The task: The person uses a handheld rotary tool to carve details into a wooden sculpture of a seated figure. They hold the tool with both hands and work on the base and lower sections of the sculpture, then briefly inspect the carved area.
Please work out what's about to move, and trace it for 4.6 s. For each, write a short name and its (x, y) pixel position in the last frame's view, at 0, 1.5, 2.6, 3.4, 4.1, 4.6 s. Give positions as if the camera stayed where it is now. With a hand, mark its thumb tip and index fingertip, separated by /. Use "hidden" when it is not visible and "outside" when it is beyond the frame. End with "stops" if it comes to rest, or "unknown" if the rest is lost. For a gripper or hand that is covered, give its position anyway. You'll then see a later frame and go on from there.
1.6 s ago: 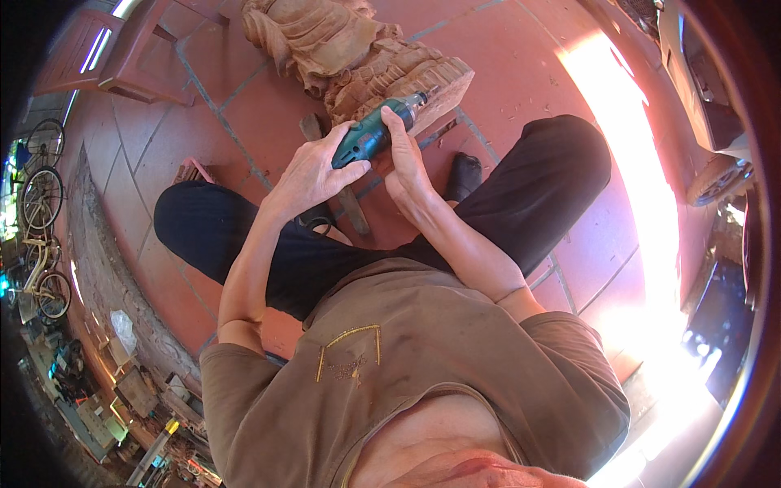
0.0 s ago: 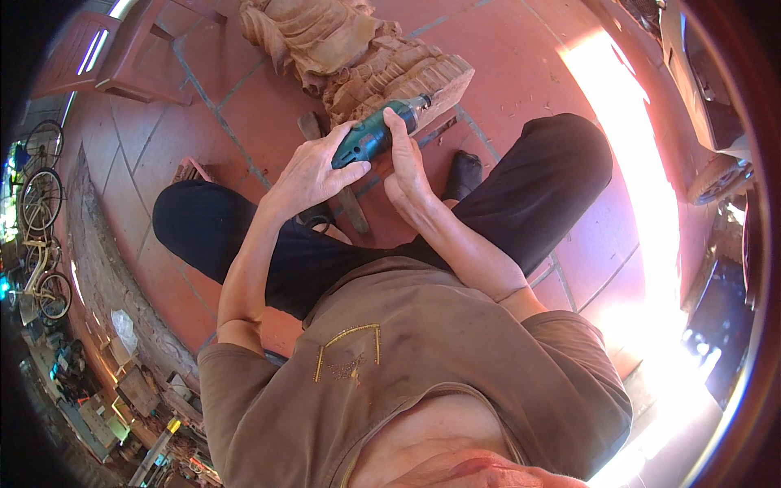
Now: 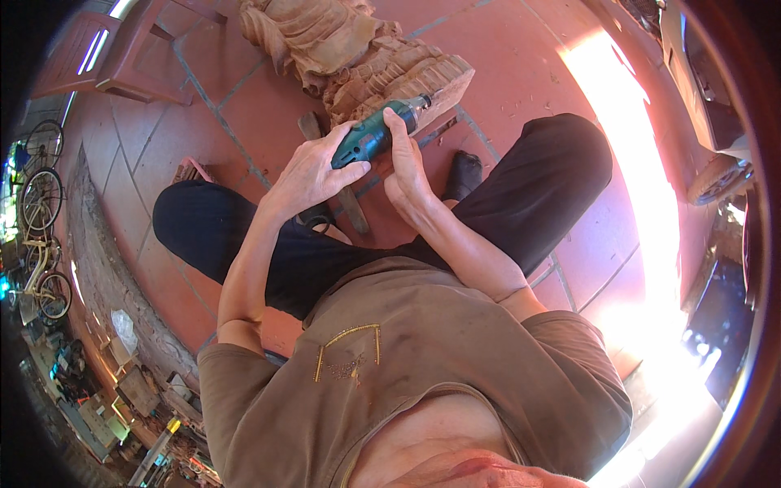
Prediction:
teal rotary tool: (376, 132) (376, 120) (378, 129) (363, 131) (361, 129) (359, 124)
left hand: (366, 168)/(353, 126) (368, 159)/(354, 117) (366, 166)/(358, 125) (349, 169)/(343, 128) (349, 167)/(340, 126) (350, 163)/(338, 122)
right hand: (390, 109)/(376, 124) (391, 97)/(377, 108) (394, 107)/(378, 118) (378, 110)/(361, 124) (374, 107)/(358, 123) (371, 101)/(354, 119)

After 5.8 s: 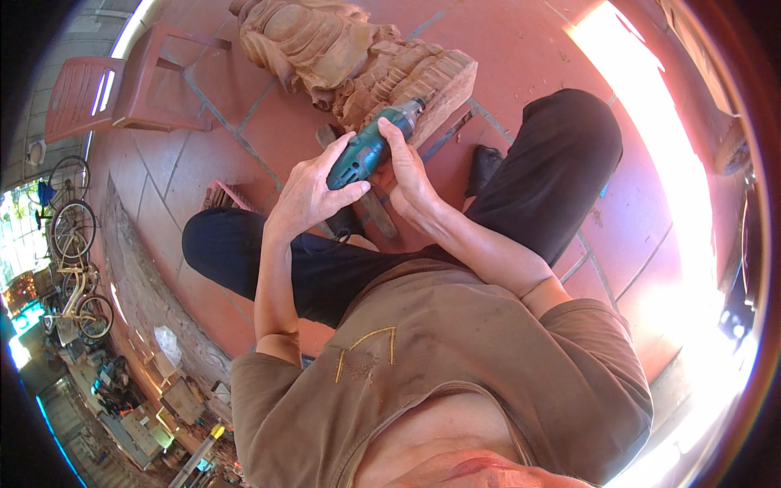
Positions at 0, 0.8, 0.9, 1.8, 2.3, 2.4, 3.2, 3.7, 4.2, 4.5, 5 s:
teal rotary tool: (372, 145) (361, 141) (360, 143) (360, 151) (360, 150) (360, 149) (364, 154) (366, 158) (361, 153) (357, 152) (356, 149)
left hand: (367, 187)/(351, 134) (359, 180)/(340, 134) (358, 182)/(338, 136) (358, 195)/(337, 144) (356, 194)/(336, 147) (355, 192)/(336, 147) (355, 198)/(342, 149) (358, 201)/(346, 151) (353, 196)/(340, 149) (350, 194)/(335, 147) (351, 192)/(334, 144)
right hand: (386, 118)/(369, 135) (370, 115)/(356, 132) (368, 118)/(355, 135) (364, 129)/(354, 141) (364, 127)/(353, 141) (364, 125)/(351, 140) (370, 131)/(359, 145) (375, 134)/(364, 146) (367, 134)/(359, 143) (363, 130)/(353, 143) (363, 124)/(350, 140)

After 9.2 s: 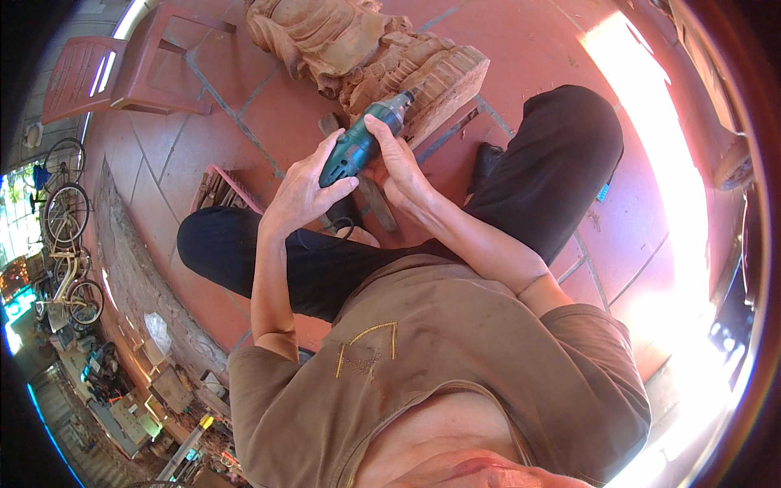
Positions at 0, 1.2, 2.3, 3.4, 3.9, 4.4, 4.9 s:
teal rotary tool: (364, 139) (360, 148) (357, 147) (362, 149) (364, 154) (356, 158) (351, 154)
left hand: (355, 182)/(342, 134) (351, 191)/(339, 141) (350, 191)/(337, 142) (352, 195)/(341, 144) (350, 201)/(344, 148) (343, 203)/(336, 152) (341, 199)/(331, 149)
right hand: (373, 114)/(359, 129) (368, 125)/(355, 140) (365, 125)/(354, 140) (370, 127)/(359, 142) (375, 133)/(361, 147) (368, 137)/(353, 151) (359, 134)/(348, 149)

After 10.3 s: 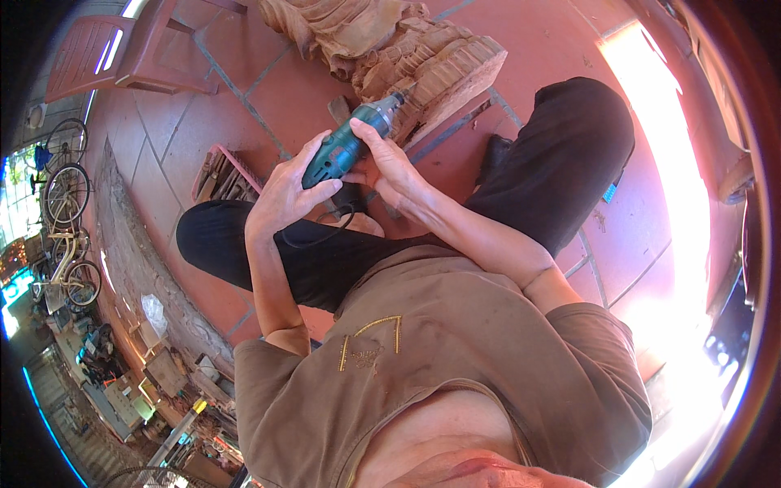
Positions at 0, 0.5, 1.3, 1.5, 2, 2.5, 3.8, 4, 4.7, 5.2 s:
teal rotary tool: (349, 140) (354, 145) (357, 153) (354, 153) (345, 152) (343, 147) (347, 152) (344, 150) (353, 124) (376, 108)
left hand: (340, 185)/(329, 134) (340, 189)/(334, 139) (339, 197)/(334, 144) (337, 197)/(333, 143) (332, 195)/(325, 143) (333, 190)/(323, 140) (334, 195)/(327, 144) (332, 193)/(324, 142) (346, 175)/(327, 119) (319, 165)/(321, 131)
right hand: (356, 119)/(347, 132) (362, 124)/(352, 139) (366, 132)/(355, 143) (363, 133)/(353, 144) (356, 131)/(342, 146) (350, 124)/(340, 142) (354, 132)/(346, 144) (350, 130)/(342, 144) (368, 101)/(359, 103) (398, 74)/(375, 85)

